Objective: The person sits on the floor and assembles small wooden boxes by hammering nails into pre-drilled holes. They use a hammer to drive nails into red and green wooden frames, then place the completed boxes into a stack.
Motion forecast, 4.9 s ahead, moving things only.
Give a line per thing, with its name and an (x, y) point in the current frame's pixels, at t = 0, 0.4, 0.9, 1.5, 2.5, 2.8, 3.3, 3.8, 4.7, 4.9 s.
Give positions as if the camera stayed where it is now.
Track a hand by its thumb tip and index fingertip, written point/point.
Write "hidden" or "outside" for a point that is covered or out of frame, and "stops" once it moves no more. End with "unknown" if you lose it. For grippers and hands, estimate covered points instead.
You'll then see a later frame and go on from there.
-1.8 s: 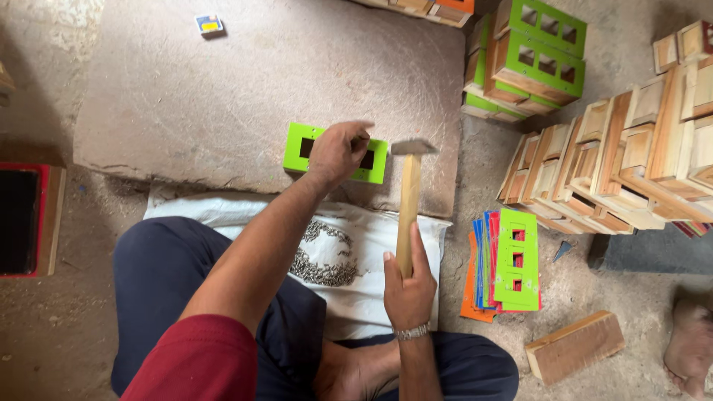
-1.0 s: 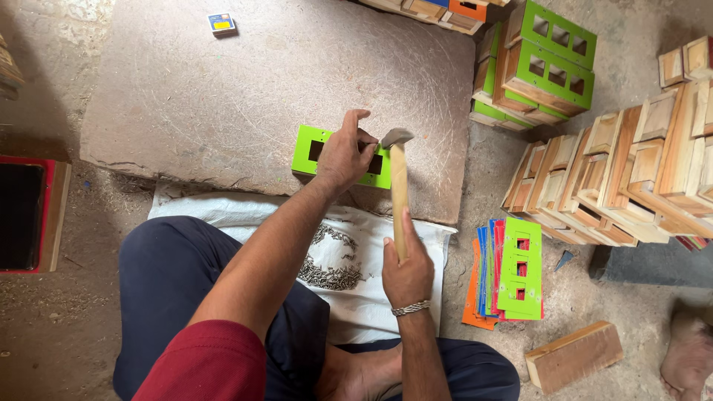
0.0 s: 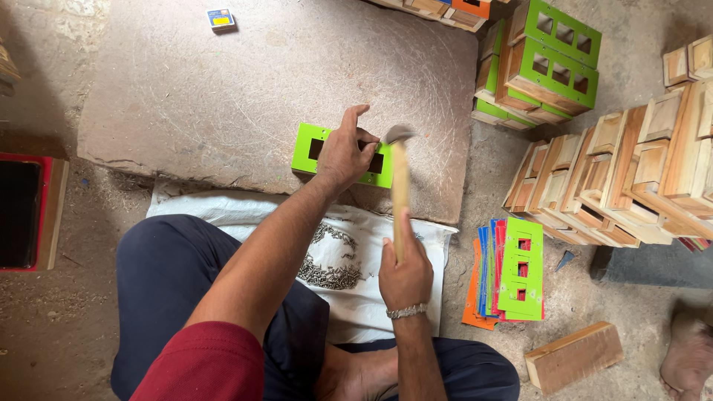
wooden-handled hammer: (401, 189) (401, 194) (399, 195) (489, 202) (423, 209) (412, 255) (413, 269) (412, 261) (415, 255) (417, 255)
left hand: (375, 144)/(366, 105) (373, 144)/(363, 98) (373, 143)/(361, 99) (362, 137)/(355, 97) (365, 135)/(360, 101) (387, 165)/(382, 142) (311, 268)/(309, 266) (325, 265)/(323, 260) (333, 123)/(336, 126) (337, 127)/(337, 130)
right hand: (388, 240)/(411, 208) (387, 245)/(411, 212) (387, 243)/(406, 208) (430, 232)/(459, 223) (401, 254)/(435, 227) (395, 271)/(409, 250) (394, 282)/(410, 260) (393, 278)/(407, 257) (396, 270)/(412, 251) (396, 272)/(415, 250)

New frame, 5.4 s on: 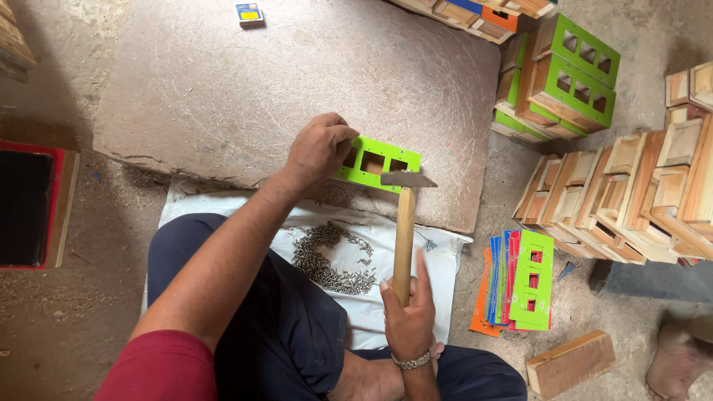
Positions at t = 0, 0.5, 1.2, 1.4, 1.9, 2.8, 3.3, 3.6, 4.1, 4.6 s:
wooden-handled hammer: (404, 236) (386, 199) (380, 188) (390, 177) (422, 170) (366, 171) (385, 210) (429, 274) (433, 265) (428, 261)
wooden box with green three-hole cover: (372, 164) (370, 163) (372, 165) (372, 163) (374, 166) (365, 158) (369, 160) (367, 165) (382, 171) (458, 145)
left hand: (354, 139)/(354, 140) (346, 137)/(352, 120) (346, 137)/(335, 89) (346, 137)/(334, 89) (335, 133)/(326, 81) (326, 131)/(318, 86) (327, 137)/(322, 94) (364, 184)/(377, 132) (365, 195)/(387, 172) (440, 202)/(458, 151)
right hand: (385, 289)/(421, 256) (375, 247)/(397, 213) (379, 236)/(393, 198) (381, 231)/(398, 194) (408, 231)/(433, 198) (370, 228)/(384, 189) (373, 256)/(399, 223) (415, 293)/(437, 265) (422, 280)/(439, 252) (418, 275)/(431, 249)

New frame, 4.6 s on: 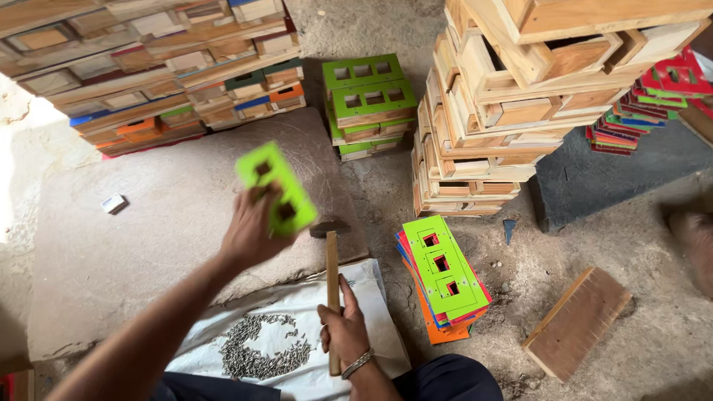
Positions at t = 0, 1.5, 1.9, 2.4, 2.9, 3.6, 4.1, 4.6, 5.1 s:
wooden-handled hammer: (333, 292) (342, 303) (329, 295) (317, 288) (313, 298) (273, 256) (324, 260) (315, 274) (224, 280)
wooden box with green three-hole cover: (276, 188) hidden (371, 77) stops
open plain wooden box: (590, 16) (677, 22) (266, 223) (217, 258) (209, 241) (204, 247) (209, 242) (215, 240) (221, 239)
left hand: (295, 239)/(284, 191) (576, 72)/(577, 22) (246, 262)/(231, 247) (208, 254)/(197, 246) (203, 241)/(204, 229) (208, 241)/(203, 226) (213, 245)/(206, 227) (222, 241)/(215, 218) (210, 265)/(200, 258)
right hand: (320, 311)/(340, 279) (328, 318)/(347, 286) (322, 309)/(326, 302) (316, 302)/(314, 290) (306, 312)/(316, 292) (282, 291)/(300, 269) (262, 295)/(281, 277) (305, 320)/(323, 304) (245, 341)/(260, 319)

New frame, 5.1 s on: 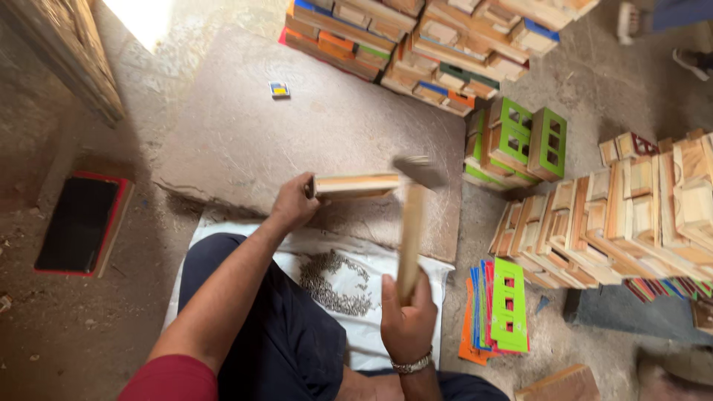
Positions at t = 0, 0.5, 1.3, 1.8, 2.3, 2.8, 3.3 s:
wooden-handled hammer: (411, 231) (358, 235) (423, 270) stops
open plain wooden box: (354, 186) (362, 188) (348, 197) (350, 207) (350, 207) (355, 210) (354, 204)
green three-hole cover plate: (509, 305) (509, 305) (509, 305) (503, 313) (379, 217) (356, 206) (355, 201)
left hand: (326, 200)/(318, 188) (325, 200)/(326, 183) (325, 218)/(325, 210) (329, 218)/(335, 213) (314, 187)/(313, 187) (316, 200)/(314, 197) (324, 221)/(321, 165)
right hand: (390, 284)/(402, 274) (355, 276)/(368, 262) (446, 319)/(462, 315) (483, 327)/(499, 334) (381, 252)/(394, 239) (355, 239)/(395, 205) (376, 240)/(386, 186)

